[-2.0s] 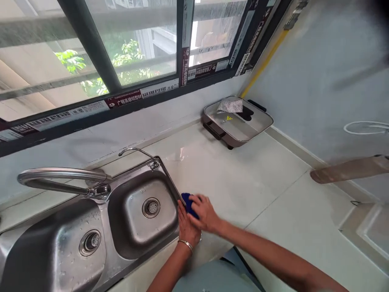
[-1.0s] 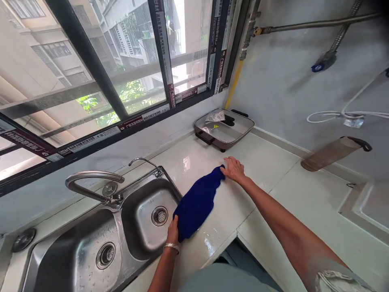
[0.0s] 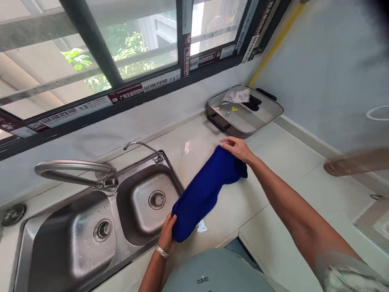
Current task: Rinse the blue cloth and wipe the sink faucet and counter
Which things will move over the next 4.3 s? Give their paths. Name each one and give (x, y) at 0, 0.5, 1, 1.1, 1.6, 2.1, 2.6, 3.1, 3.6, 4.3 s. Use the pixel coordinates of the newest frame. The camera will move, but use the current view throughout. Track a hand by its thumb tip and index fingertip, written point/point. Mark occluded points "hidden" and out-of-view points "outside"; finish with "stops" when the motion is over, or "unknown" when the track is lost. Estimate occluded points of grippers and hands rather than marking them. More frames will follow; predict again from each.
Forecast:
blue cloth: (205, 189) (199, 189) (203, 182) (206, 181) (213, 186) (216, 186) (197, 178) (195, 179) (197, 181) (187, 191)
left hand: (177, 214)/(178, 209) (174, 216)/(165, 208) (189, 221)/(192, 218) (193, 224)/(197, 221) (198, 228)/(201, 228) (184, 217)/(188, 216) (191, 213)/(181, 212) (163, 210)/(165, 210) (160, 204)/(164, 206) (173, 203)/(171, 202)
right hand: (223, 144)/(222, 143) (221, 160)/(221, 157) (225, 159)/(226, 161) (234, 154)/(234, 157) (257, 160)/(256, 165) (250, 147)/(249, 143) (220, 153)/(223, 148) (223, 152)/(222, 152) (224, 139)/(223, 141) (188, 162)/(189, 165)

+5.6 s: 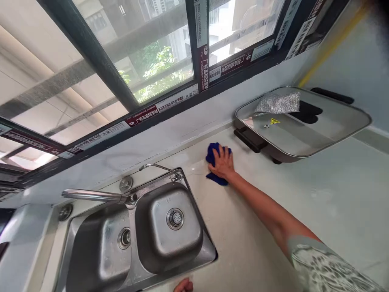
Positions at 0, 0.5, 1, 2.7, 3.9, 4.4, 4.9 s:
blue cloth: (215, 161) (198, 221) (321, 245) (201, 182) (206, 221) (230, 213) (256, 205)
right hand: (210, 166)/(213, 152) (198, 223)/(187, 213) (315, 249)/(333, 234) (203, 187)/(207, 173) (207, 229)/(208, 212) unknown

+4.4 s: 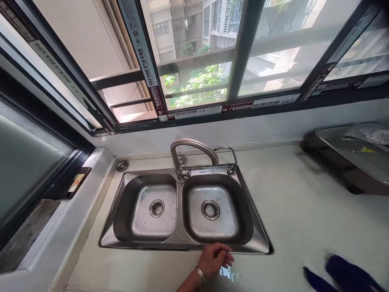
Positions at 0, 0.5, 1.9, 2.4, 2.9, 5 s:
blue cloth: (294, 217) (329, 219) (299, 183) (252, 193) (238, 228) (210, 237)
left hand: (231, 250)/(234, 254) (231, 240)/(231, 242) unknown

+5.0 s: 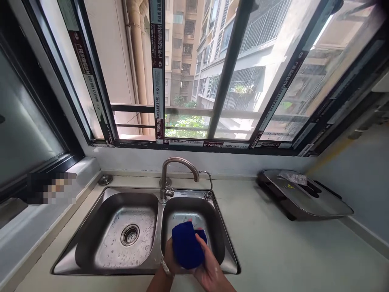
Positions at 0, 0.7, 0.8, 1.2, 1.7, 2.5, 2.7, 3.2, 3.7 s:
blue cloth: (188, 245) (193, 243) (192, 239) (196, 234) (193, 223) (185, 205) (181, 204) (178, 204) (179, 218)
left hand: (183, 232)/(196, 227) (175, 221)/(189, 211) (170, 214)/(192, 208) (186, 203)/(190, 216) (202, 196)/(202, 204) (188, 204)/(189, 205) (185, 203)/(187, 203) (179, 197)/(180, 198) (173, 208)/(173, 209)
right hand: (194, 233)/(189, 233) (199, 248)/(184, 245) (197, 243)/(181, 238) (202, 231)/(186, 238) (184, 223)/(188, 223) (182, 220)/(184, 214) (183, 217)/(183, 213) (183, 213)/(184, 209) (187, 220)/(184, 219)

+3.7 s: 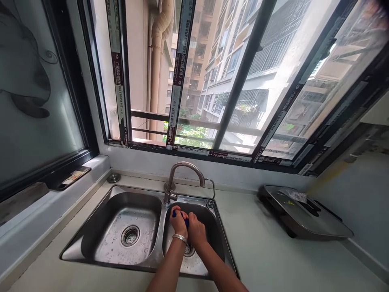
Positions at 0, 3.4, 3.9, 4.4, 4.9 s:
blue cloth: (184, 219) (198, 254) (181, 249) (193, 261) (183, 260)
left hand: (180, 208)/(179, 209) (181, 246)/(193, 261) (174, 241)/(183, 244) (186, 247)/(183, 253) (166, 225)/(162, 227)

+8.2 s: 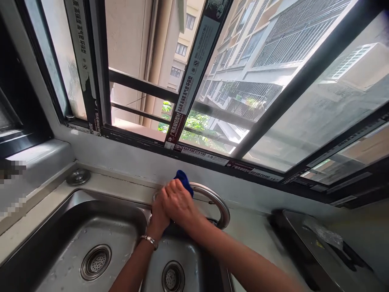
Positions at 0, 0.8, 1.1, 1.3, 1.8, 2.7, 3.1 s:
blue cloth: (182, 185) (173, 202) (174, 200) (174, 200) (178, 202) stops
left hand: (170, 197)/(171, 192) (180, 191)/(182, 178) (192, 190)/(190, 182) (194, 189)/(190, 187) (194, 188)/(192, 191) stops
right hand: (167, 196)/(166, 191) (210, 200)/(209, 199) (212, 200)/(210, 199) stops

